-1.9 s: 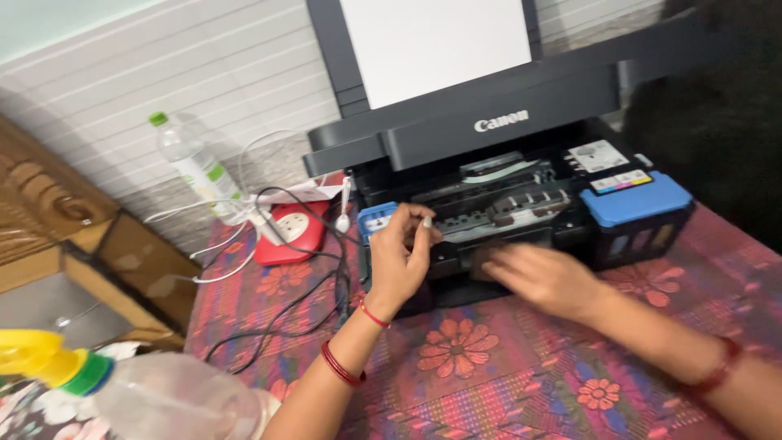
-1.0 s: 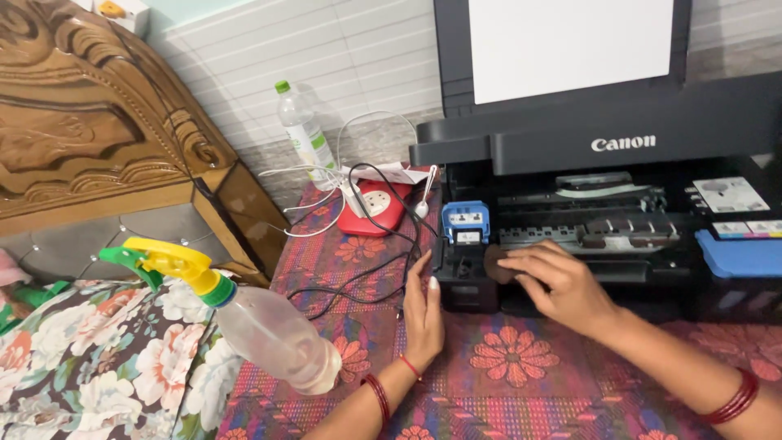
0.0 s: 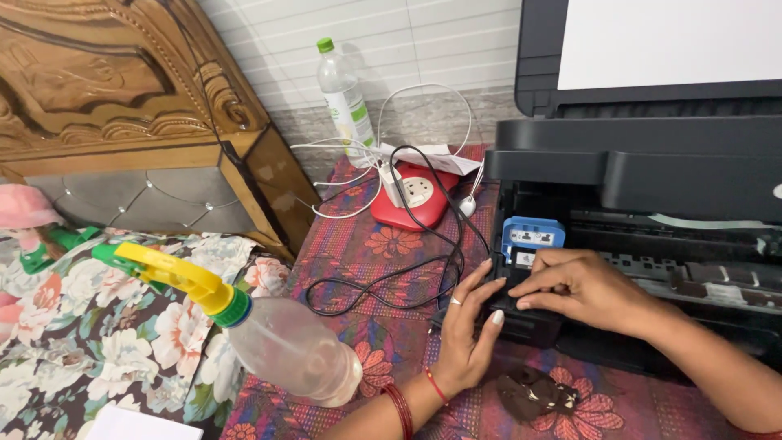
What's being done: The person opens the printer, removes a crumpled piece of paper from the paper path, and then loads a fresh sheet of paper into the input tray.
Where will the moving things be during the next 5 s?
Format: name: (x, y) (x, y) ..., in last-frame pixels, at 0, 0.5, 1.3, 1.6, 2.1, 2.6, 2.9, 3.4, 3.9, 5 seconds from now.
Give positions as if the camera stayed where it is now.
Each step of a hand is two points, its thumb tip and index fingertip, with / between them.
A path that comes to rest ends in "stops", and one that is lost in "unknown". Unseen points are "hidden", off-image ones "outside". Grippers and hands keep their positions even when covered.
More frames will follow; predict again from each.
left hand: (498, 314)/(499, 280) (502, 316)/(506, 279) (504, 315)/(508, 278) (505, 314)/(508, 279) (506, 314)/(509, 279) (507, 325)/(526, 303) stops

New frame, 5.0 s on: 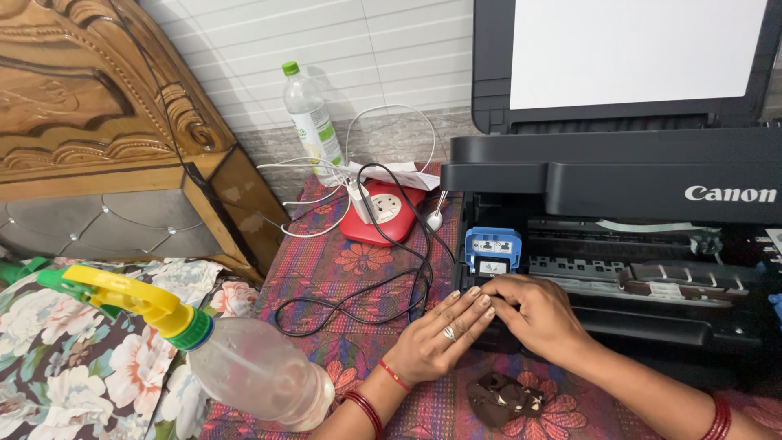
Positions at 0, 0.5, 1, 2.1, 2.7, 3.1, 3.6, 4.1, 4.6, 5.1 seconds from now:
left hand: (468, 331)/(488, 307) (467, 332)/(489, 308) (466, 331)/(488, 308) (463, 328)/(434, 265) (457, 327)/(440, 267) (461, 321)/(445, 266) (459, 318)/(445, 266) (470, 335)/(446, 263) (481, 347)/(450, 272) (477, 344)/(448, 273)
right hand: (493, 301)/(486, 294) (492, 301)/(485, 294) (491, 302)/(485, 294) (493, 284)/(483, 283) (499, 277)/(491, 279) (499, 283)/(489, 284) (497, 286)/(489, 289) (504, 285)/(497, 288) (506, 273)/(499, 271) (507, 277)/(500, 274)

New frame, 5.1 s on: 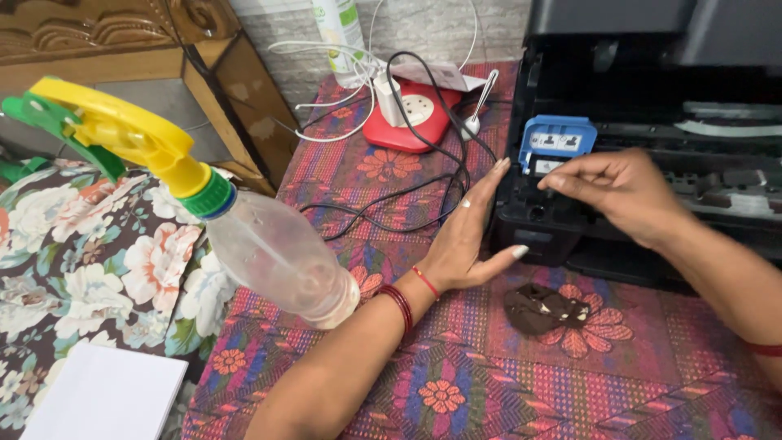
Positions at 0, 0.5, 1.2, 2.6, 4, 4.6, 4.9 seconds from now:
dark brown cloth: (542, 310) (542, 310) (542, 310) (542, 310) (542, 310) (542, 310) (524, 309)
left hand: (520, 250)/(498, 169) (514, 234)/(511, 183) (515, 237)/(511, 183) (524, 245)/(529, 205) (523, 252)/(528, 205) (522, 252)/(528, 202) (486, 219)/(477, 177)
right hand: (558, 181)/(548, 180) (545, 205)/(538, 197) (538, 216)/(532, 206) (558, 219)/(548, 205) (562, 211)/(547, 202) (563, 211)/(546, 204) (533, 314)/(536, 289)

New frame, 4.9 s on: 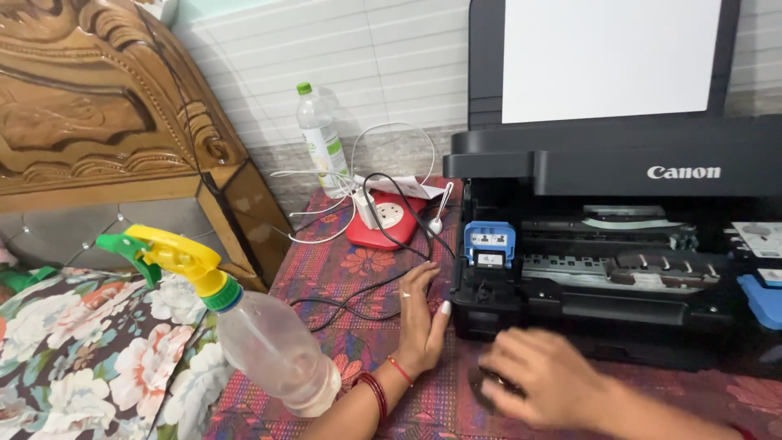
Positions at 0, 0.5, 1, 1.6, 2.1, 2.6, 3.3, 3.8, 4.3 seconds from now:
dark brown cloth: (491, 385) (487, 270) (499, 304) (458, 319) (484, 334) (542, 366) (653, 427) outside outside
black Canon printer scanner lid: (678, 161) (678, 161) (678, 161) (678, 161) (678, 161) (678, 161) (678, 161) (678, 161) (649, 151)
left hand: (445, 303)/(435, 269) (452, 308)/(446, 276) (451, 306)/(444, 272) (433, 297)/(440, 265) (439, 297)/(446, 269) (460, 311)/(453, 269) (462, 309)/(452, 265) (437, 199)/(417, 162) (446, 163)/(441, 134)
right hand: (492, 387)/(492, 363) (497, 287)/(483, 263) (516, 313)/(497, 294) (479, 350)/(462, 324) (510, 370)/(488, 341) (608, 341)/(613, 339) outside/(637, 423) outside outside

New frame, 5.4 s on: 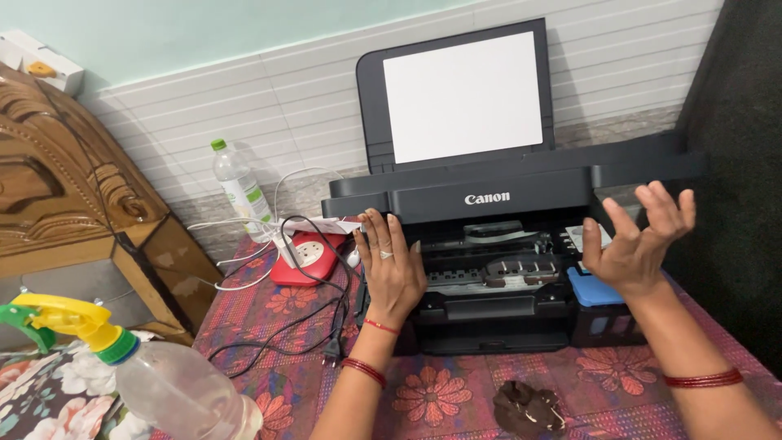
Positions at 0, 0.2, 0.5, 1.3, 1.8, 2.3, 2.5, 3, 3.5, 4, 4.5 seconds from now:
dark brown cloth: (528, 409) (528, 409) (528, 409) (524, 224) (526, 222) (516, 230) (482, 226) (626, 187) (610, 181) (614, 183) (582, 195)
left hand: (415, 243)/(387, 215) (415, 244)/(392, 218) (405, 245)/(395, 217) (395, 247)/(398, 217) (394, 247)/(399, 216) (395, 246)/(400, 215) (395, 247)/(398, 215) (401, 245)/(398, 211) (399, 241)/(386, 207) (402, 241)/(389, 209) (392, 242)/(394, 208)
right hand: (589, 224)/(609, 204) (581, 224)/(594, 202) (548, 266)/(565, 263) (533, 212)/(535, 203) (530, 210)/(542, 194) (520, 220)/(522, 214) (483, 219)/(489, 212) (634, 177)/(651, 164) (611, 178)/(620, 176) (604, 182)/(621, 172) (565, 184)/(582, 175)

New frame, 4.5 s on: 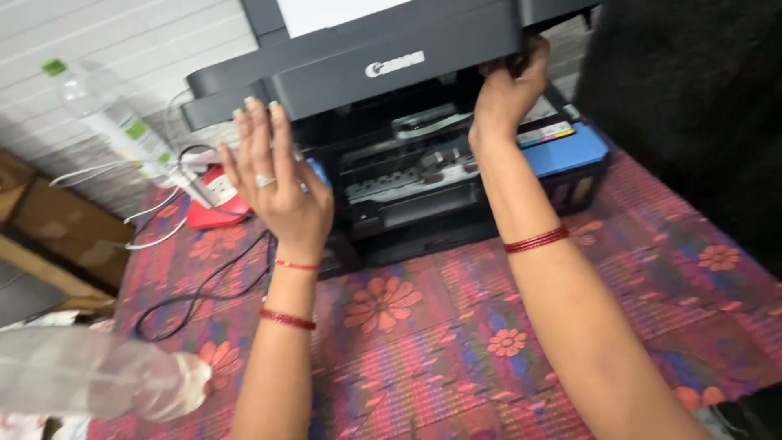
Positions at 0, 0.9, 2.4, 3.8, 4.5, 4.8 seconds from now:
dark brown cloth: (513, 61) (276, 124) (320, 125) (457, 84) (382, 102) (510, 63)
black Canon printer scanner lid: (393, 54) (374, 86) (380, 83) (385, 85) (405, 73) (399, 72)
left hand: (289, 155)/(275, 107) (211, 147)/(217, 108) (214, 148)/(216, 105) (221, 142)/(221, 106) (238, 148)/(225, 102) (235, 147)/(222, 101)
right hand: (493, 52)/(511, 35) (276, 112)/(274, 108) (323, 122)/(334, 109) (462, 58)/(455, 53) (395, 83)/(391, 70) (523, 37)/(511, 31)

